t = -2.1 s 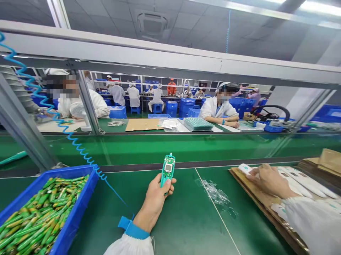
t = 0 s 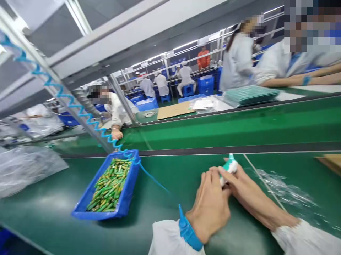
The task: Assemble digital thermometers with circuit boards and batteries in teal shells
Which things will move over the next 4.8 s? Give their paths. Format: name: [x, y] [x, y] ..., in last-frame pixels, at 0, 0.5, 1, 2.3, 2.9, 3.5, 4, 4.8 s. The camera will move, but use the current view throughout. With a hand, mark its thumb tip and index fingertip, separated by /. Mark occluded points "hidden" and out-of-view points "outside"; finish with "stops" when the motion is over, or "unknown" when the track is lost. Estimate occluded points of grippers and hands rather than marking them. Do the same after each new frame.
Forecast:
teal thermometer shell with circuit board: [228, 169] [254, 186] [288, 187] [284, 180] [245, 168] [209, 130] [285, 120] [285, 120]
white thermometer front cover: [228, 173] [266, 197] [305, 202] [295, 202] [227, 145] [208, 129] [285, 119] [285, 119]
green and gold batteries: hidden hidden [124, 161] [244, 188] [231, 178] hidden hidden hidden
right hand: [218, 166]/[217, 162] [232, 159]/[223, 159] [240, 155]/[228, 155] [257, 153]/[235, 152] [231, 156]/[224, 161] [209, 128]/[211, 126] [212, 165]/[210, 154] [216, 171]/[213, 162]

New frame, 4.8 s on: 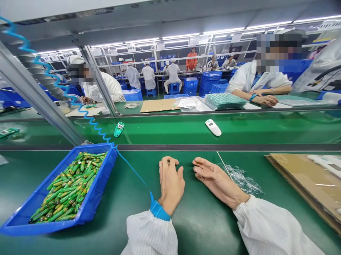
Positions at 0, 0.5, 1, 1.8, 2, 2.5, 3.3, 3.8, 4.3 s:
teal thermometer shell with circuit board: [119, 129] [119, 129] [140, 138] [202, 162] [195, 161] [183, 154] [185, 160] [206, 159] [216, 161]
white thermometer front cover: hidden hidden hidden hidden hidden [337, 159] [192, 176] [199, 163] [200, 169]
left hand: [179, 167]/[180, 166] [151, 141]/[146, 138] unknown
right hand: [196, 167]/[194, 159] [196, 168]/[193, 160] [198, 166]/[194, 160] [192, 170]/[195, 176] [210, 162]/[211, 167] [320, 154]/[331, 160] [199, 161]/[196, 156] [201, 162]/[196, 154] [214, 154]/[201, 155]

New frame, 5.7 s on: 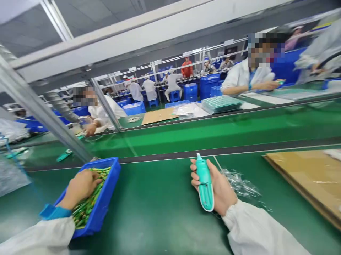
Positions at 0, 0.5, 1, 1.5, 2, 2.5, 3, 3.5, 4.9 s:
teal thermometer shell with circuit board: [205, 183] [215, 174] [214, 174] [215, 174] [210, 172] [205, 175] [210, 127] [286, 123] [286, 123]
white thermometer front cover: [213, 194] [221, 185] [219, 187] [219, 187] [215, 185] [209, 198] [209, 127] [286, 122] [286, 122]
green and gold batteries: hidden [195, 175] [200, 181] [213, 187] [211, 188] [206, 188] hidden hidden hidden
left hand: [103, 177]/[100, 181] [203, 179]/[203, 177] [201, 180]/[202, 180] [212, 192]/[215, 195] [216, 194]/[208, 196] [214, 193]/[203, 189] [174, 168]/[174, 172] [166, 167]/[166, 167] [180, 175]/[183, 177]
right hand: [205, 158]/[195, 159] [219, 153]/[208, 152] [218, 154]/[207, 153] [221, 154]/[208, 153] [218, 157]/[203, 155] [213, 158]/[199, 160] [207, 128]/[212, 125] [205, 142]/[208, 133] [185, 180]/[187, 170]

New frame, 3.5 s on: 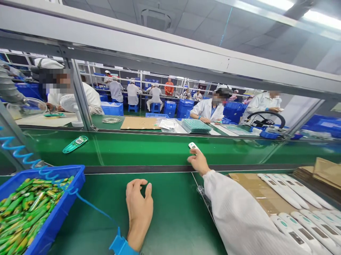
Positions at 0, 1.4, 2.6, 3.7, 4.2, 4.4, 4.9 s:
teal thermometer shell with circuit board: [75, 145] [75, 145] [75, 145] [148, 148] [177, 186] [168, 182] [163, 179]
left hand: [149, 183]/[148, 183] [164, 193]/[166, 194] [38, 227]/[37, 218] [146, 151]/[143, 153] [168, 189]/[166, 201] [160, 184]/[161, 193] [162, 181]/[161, 185]
right hand: [187, 158]/[189, 150] [171, 199]/[171, 187] [170, 203]/[169, 195] [177, 186]/[173, 185] [177, 186]/[177, 192] [190, 186]/[190, 192] [264, 178]/[263, 180]

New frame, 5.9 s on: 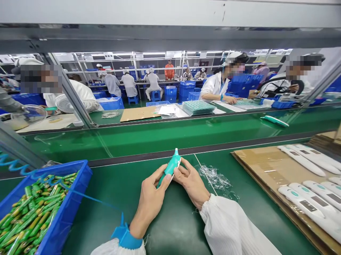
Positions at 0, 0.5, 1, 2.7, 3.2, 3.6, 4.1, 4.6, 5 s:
teal thermometer shell with circuit board: [170, 168] [173, 169] [179, 171] [189, 186] [191, 185] [191, 184] [194, 186] [195, 181] [197, 175]
white thermometer front cover: [177, 167] [179, 168] [179, 175] [197, 197] [197, 197] [196, 194] [199, 197] [199, 194] [199, 188]
green and gold batteries: hidden hidden hidden hidden hidden hidden [41, 188] [168, 181] [190, 188]
left hand: [172, 174]/[170, 164] [174, 177]/[173, 165] [176, 182]/[178, 170] [117, 189]/[122, 187] [66, 188]/[68, 186] [69, 196]/[66, 200] [59, 184]/[58, 185] [169, 171]/[168, 174] [192, 189]/[192, 191]
right hand: [175, 167]/[176, 157] [177, 168]/[176, 158] [189, 158]/[179, 159] [187, 164]/[180, 161] [188, 159]/[181, 159] [187, 159]/[180, 159] [188, 163]/[181, 159] [192, 157]/[184, 157] [199, 154]/[190, 152]

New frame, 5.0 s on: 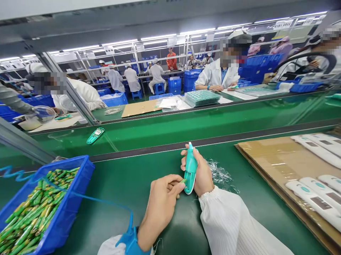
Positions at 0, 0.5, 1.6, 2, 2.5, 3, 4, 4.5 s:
white thermometer front cover: [194, 181] [195, 181] [192, 189] [188, 194] hidden hidden hidden [189, 180]
green and gold batteries: [184, 181] [189, 180] [185, 189] [185, 183] [189, 188] [188, 184] [188, 183] [176, 173]
left hand: [186, 182]/[186, 184] [188, 183]/[191, 195] [192, 183]/[190, 187] [188, 184]/[185, 187] [191, 184]/[187, 193] [186, 189]/[191, 193] [180, 181]/[187, 177] [179, 176]/[180, 177]
right hand: [194, 147]/[186, 145] [195, 149]/[187, 145] [190, 151]/[180, 149] [190, 153]/[182, 149] [191, 151]/[182, 147] [194, 151]/[187, 148] [192, 152]/[185, 153] [194, 149]/[186, 146]

